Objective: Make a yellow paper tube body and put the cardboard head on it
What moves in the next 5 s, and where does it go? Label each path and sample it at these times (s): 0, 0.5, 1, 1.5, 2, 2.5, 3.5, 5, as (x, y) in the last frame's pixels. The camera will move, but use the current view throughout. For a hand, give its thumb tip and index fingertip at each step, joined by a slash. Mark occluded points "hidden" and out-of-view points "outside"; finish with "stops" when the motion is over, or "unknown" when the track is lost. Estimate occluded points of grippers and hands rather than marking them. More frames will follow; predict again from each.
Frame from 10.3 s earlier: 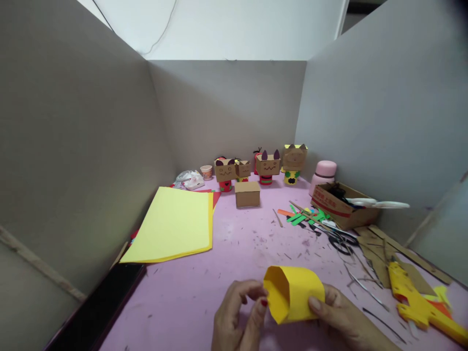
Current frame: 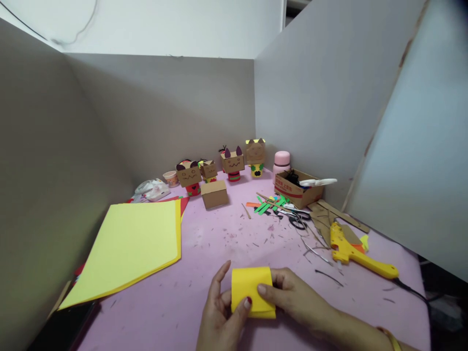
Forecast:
yellow paper tube: (253, 292) (249, 294) (249, 293) (242, 289) (245, 284) (248, 288) (253, 305) (267, 334)
left hand: (250, 294)/(227, 264) (254, 299)/(229, 265) (249, 297)/(227, 264) (242, 292)/(223, 263) (235, 289)/(220, 261) (231, 285)/(218, 261) (233, 291)/(240, 277) (249, 328)/(252, 324)
right hand: (260, 292)/(243, 288) (255, 304)/(239, 304) (255, 307)/(243, 302) (256, 291)/(261, 300) (258, 287)/(261, 294) (259, 278)/(267, 295) (262, 274)/(265, 284) (264, 317)/(268, 318)

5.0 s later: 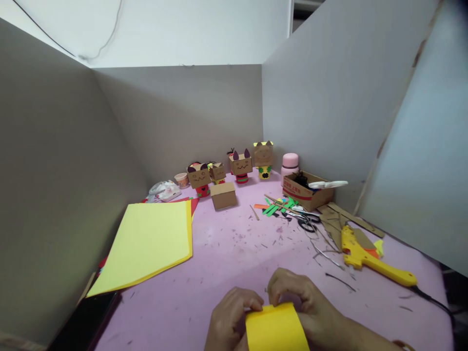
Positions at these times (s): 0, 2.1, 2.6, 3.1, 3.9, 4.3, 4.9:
yellow paper tube: (276, 330) (265, 302) hidden hidden (239, 276) (241, 277) (232, 285)
small white oval paper piece: hidden hidden hidden hidden (253, 269) (249, 283) (246, 290)
right hand: (274, 314)/(278, 314) (272, 295)/(270, 301) (288, 215)/(286, 213) (286, 206)/(289, 201) (252, 264)/(253, 266) (254, 280)/(251, 284) (248, 285)/(247, 285)

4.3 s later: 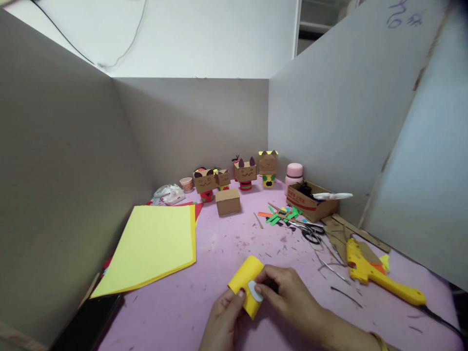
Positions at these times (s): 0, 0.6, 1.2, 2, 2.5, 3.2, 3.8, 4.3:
yellow paper tube: (247, 285) (238, 293) (241, 293) (250, 296) (249, 295) (247, 293) (244, 289) (254, 294)
small white oval paper piece: (255, 292) (252, 298) (254, 298) (261, 300) (262, 295) (263, 286) (271, 256) hidden
left hand: (249, 289)/(259, 285) (252, 291)/(252, 282) (247, 289)/(249, 283) (247, 290)/(254, 285) (246, 288)/(252, 283) (241, 281)/(251, 276) (235, 278)/(242, 272) (236, 278)/(248, 275)
right hand: (259, 288)/(257, 293) (253, 293)/(253, 293) (272, 257)/(270, 261) (258, 300)/(247, 298) (258, 293)/(255, 305) (261, 283)/(266, 295) (274, 257)/(274, 264) (302, 223)/(300, 218)

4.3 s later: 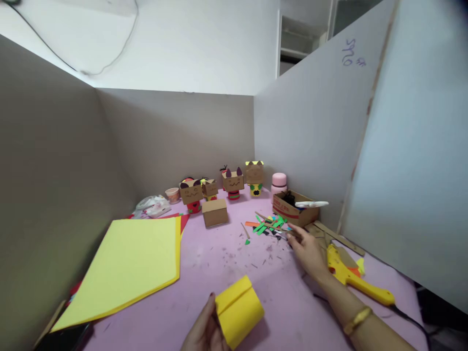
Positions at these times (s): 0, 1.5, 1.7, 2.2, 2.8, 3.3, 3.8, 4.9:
yellow paper tube: (239, 311) (243, 315) (243, 315) (240, 314) (235, 307) (233, 278) (212, 263) (217, 287)
left hand: (220, 296)/(234, 291) (228, 305)/(226, 305) (227, 305)/(224, 306) (224, 301)/(225, 301) (213, 305)/(215, 284) (199, 297)/(201, 281) (221, 270)/(193, 243) (249, 308)/(252, 328)
right hand: (286, 234)/(285, 228) (251, 295)/(252, 310) (251, 298)/(252, 311) (250, 301)/(252, 313) (250, 299)/(253, 315) (252, 286)/(250, 287) (245, 294)/(240, 303) (248, 296)/(248, 310)

